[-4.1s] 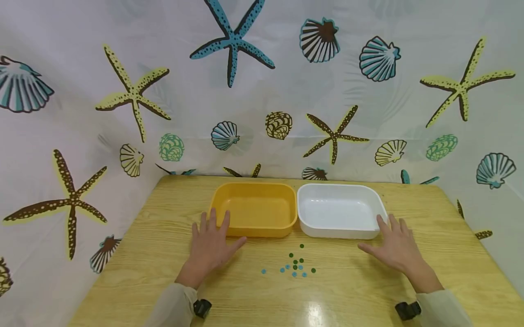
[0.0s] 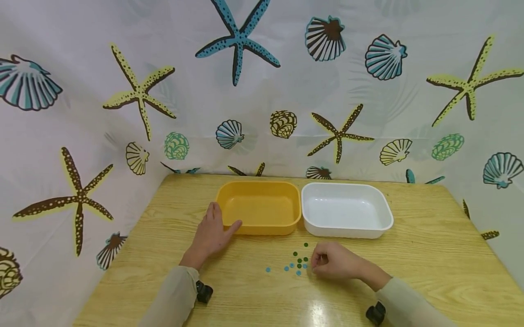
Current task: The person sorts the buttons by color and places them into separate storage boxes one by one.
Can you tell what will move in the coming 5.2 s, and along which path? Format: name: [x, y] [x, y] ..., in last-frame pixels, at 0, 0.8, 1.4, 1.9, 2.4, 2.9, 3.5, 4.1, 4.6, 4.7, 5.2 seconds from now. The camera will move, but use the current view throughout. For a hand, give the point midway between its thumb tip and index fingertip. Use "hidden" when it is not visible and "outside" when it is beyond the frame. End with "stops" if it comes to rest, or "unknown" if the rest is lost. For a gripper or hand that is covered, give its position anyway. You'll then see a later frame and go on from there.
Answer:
small blue button: [311, 270] [311, 239] [300, 222] [296, 216] [291, 211] [291, 206] [290, 201] [289, 199] [288, 212] stops
right hand: [295, 258] [293, 232] [283, 217] [279, 211] [275, 207] [274, 202] [273, 197] [272, 196] [275, 197] [276, 200] [281, 218]

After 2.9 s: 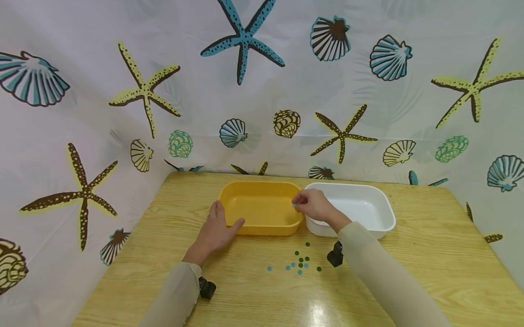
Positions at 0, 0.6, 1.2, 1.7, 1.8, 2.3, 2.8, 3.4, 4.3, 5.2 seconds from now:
right hand: [277, 201] [276, 197] [275, 195] [277, 197] [279, 199] [283, 217] [290, 241] [290, 254] [287, 255] [292, 254]

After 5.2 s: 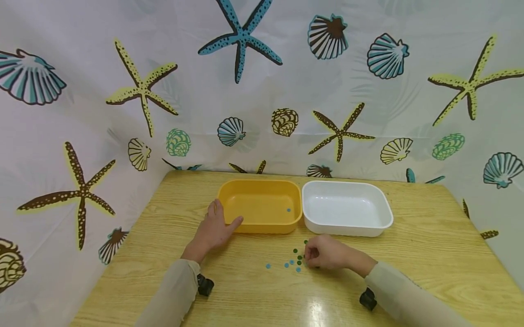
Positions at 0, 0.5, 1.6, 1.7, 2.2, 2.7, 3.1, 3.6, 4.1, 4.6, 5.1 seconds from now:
small blue button: [305, 262] [304, 252] [298, 220] [298, 218] [296, 213] [292, 209] [291, 206] [291, 206] [287, 203] [287, 201] [286, 214]
right hand: [290, 252] [286, 242] [280, 215] [280, 214] [278, 208] [276, 205] [275, 202] [274, 202] [270, 200] stops

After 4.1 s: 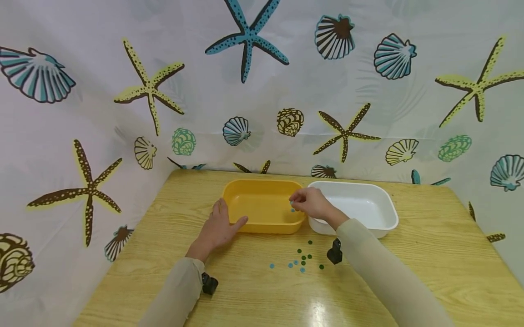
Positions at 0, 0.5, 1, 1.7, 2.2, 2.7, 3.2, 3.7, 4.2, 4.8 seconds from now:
small blue button: [292, 203] [291, 201] [290, 214] stops
right hand: [274, 199] [274, 198] [274, 198] [280, 213] [288, 241] [288, 254] [285, 257] [285, 258] stops

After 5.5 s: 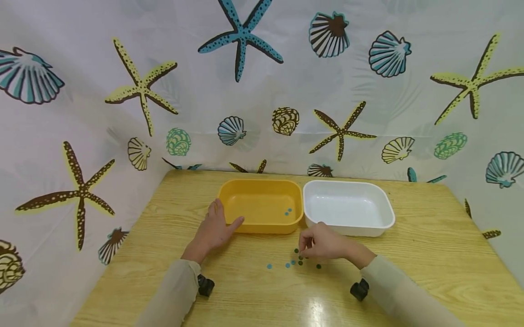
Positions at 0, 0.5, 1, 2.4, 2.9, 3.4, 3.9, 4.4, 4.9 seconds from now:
small blue button: [299, 253] [303, 232] [299, 214] [288, 200] [286, 198] [278, 213] stops
right hand: [284, 245] [285, 225] [282, 209] [272, 195] [270, 194] [269, 194] [275, 200] [278, 216] [280, 238]

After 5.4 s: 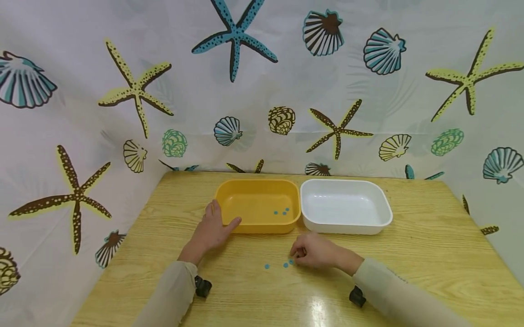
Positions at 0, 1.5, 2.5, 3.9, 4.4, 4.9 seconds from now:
small blue button: [291, 262] [290, 262] [293, 259] [294, 222] [288, 215] [286, 213]
right hand: [277, 249] [274, 252] [277, 249] [277, 216] [272, 211] [270, 207]

